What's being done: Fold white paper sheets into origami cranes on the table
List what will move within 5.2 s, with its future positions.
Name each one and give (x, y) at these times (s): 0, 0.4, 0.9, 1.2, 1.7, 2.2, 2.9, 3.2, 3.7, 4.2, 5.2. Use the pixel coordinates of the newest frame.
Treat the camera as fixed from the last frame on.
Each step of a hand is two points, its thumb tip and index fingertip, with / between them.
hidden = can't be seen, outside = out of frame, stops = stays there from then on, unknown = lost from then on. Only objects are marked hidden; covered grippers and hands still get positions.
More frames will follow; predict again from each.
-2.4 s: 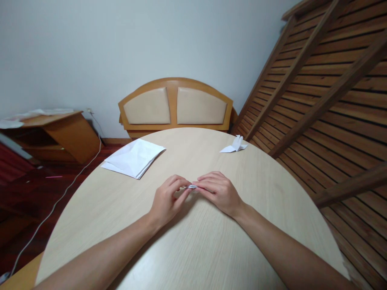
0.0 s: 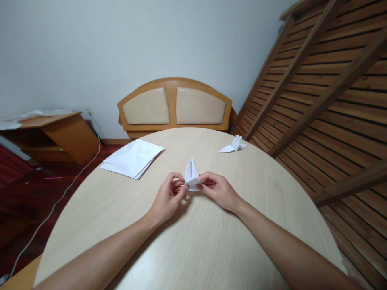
white origami crane: (192, 178) (192, 185) (193, 185) (193, 183) (193, 182) (192, 179) (193, 183) (193, 187) (196, 183) (197, 185) (196, 193)
left hand: (190, 186)/(184, 182) (186, 187)/(193, 189) (191, 189)/(193, 190) (189, 188)/(185, 183) (188, 189)/(192, 180) (187, 186)/(192, 182) (188, 186)/(190, 188) (192, 186)/(191, 191) (192, 187)/(193, 182) (189, 185)/(188, 183) (190, 191)/(193, 191)
right hand: (196, 186)/(196, 184) (200, 186)/(193, 188) (196, 186)/(197, 184) (197, 187)/(198, 176) (197, 187)/(195, 182) (197, 186)/(192, 182) (194, 187)/(193, 187) (193, 186)/(198, 192) (196, 181)/(195, 182) (197, 182)/(195, 183) (203, 174)/(202, 171)

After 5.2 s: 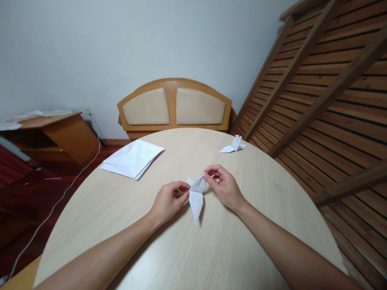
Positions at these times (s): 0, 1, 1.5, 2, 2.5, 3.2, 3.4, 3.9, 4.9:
white origami crane: (197, 193) (198, 198) (196, 201) stops
right hand: (203, 175)/(202, 171) (198, 182)/(197, 182) (197, 183)/(196, 180) (197, 184)/(194, 183) (196, 188)/(189, 187) (195, 189)/(195, 177) (196, 188)/(194, 180) (200, 184)/(191, 178) (199, 187)/(200, 188)

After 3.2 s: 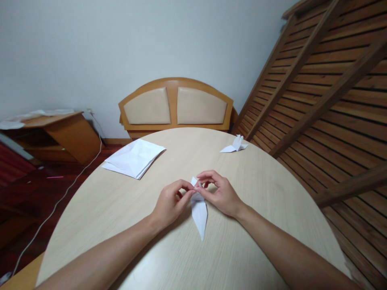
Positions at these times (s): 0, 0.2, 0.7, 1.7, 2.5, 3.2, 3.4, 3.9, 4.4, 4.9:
white origami crane: (199, 205) (199, 204) (199, 205) (196, 204) (195, 203) (233, 161) (242, 157) (241, 151) stops
left hand: (193, 190)/(195, 192) (194, 188)/(194, 190) (194, 190)/(194, 190) (192, 188)/(192, 189) (193, 189)/(192, 188) (183, 188)/(183, 180) (183, 188)/(183, 180) (183, 187)/(183, 180) (182, 187)/(183, 179) (172, 169)/(171, 163)
right hand: (196, 189)/(196, 177) (197, 188)/(196, 179) (202, 184)/(192, 178) (200, 187)/(201, 187) (199, 187)/(198, 185) (240, 151)/(242, 151) (250, 147)/(251, 147) (249, 144)/(250, 144) (245, 147)/(250, 144) (209, 171)/(212, 164)

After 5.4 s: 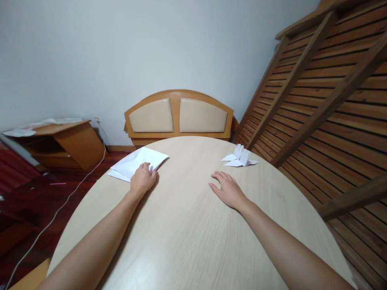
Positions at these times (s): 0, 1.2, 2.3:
square white paper sheet: (138, 164) (195, 197) (201, 200)
left hand: (154, 169)/(151, 164) (195, 199)/(194, 182) (184, 192)/(184, 179)
right hand: (211, 183)/(211, 177) (197, 199)/(192, 184) (194, 207)/(193, 185)

